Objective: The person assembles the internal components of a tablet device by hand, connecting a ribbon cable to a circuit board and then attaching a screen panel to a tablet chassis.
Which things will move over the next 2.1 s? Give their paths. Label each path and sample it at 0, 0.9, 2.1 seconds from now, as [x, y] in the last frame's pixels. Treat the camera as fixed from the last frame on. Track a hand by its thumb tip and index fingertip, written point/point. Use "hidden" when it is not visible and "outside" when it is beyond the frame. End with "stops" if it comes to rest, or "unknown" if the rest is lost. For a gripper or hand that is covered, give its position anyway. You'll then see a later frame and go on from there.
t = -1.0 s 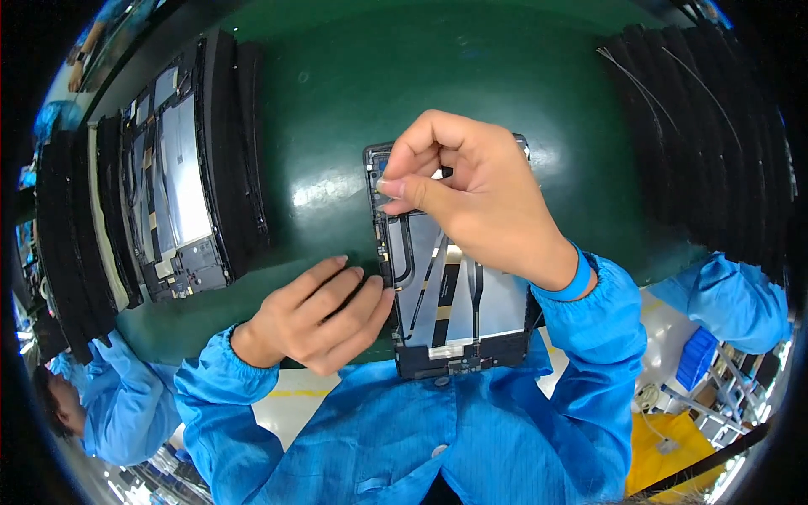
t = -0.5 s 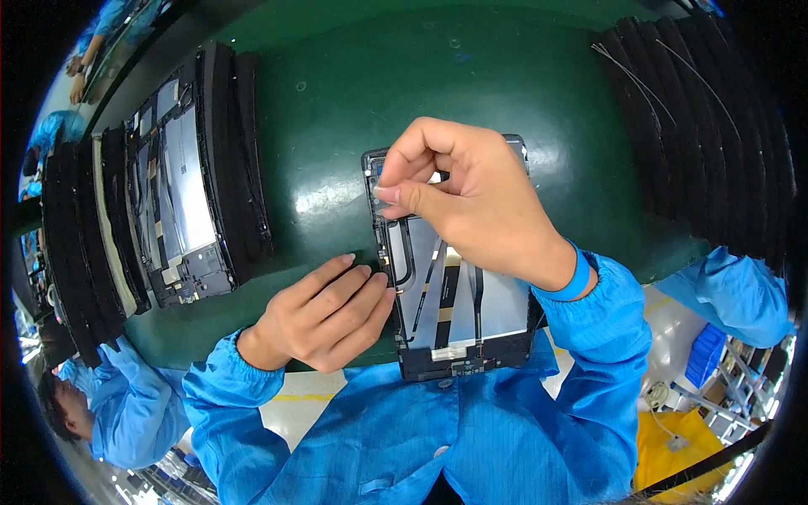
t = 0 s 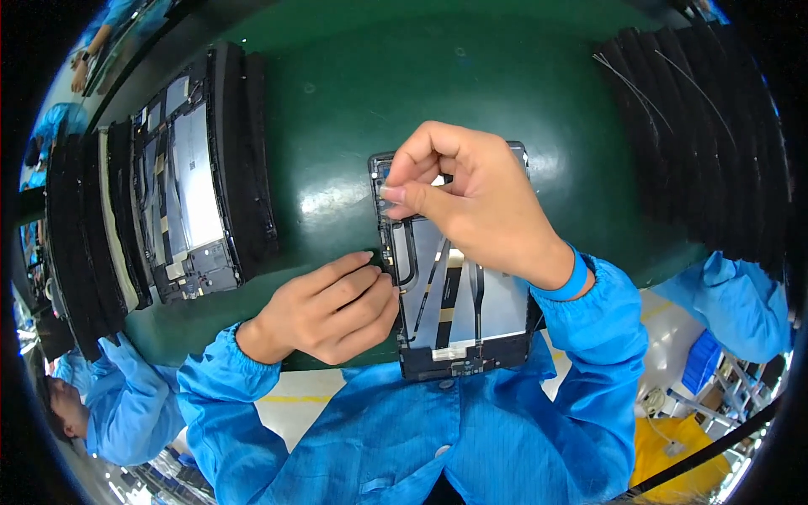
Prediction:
left hand: [375, 304]/[386, 295] [375, 283]/[392, 267] [378, 286]/[385, 276]

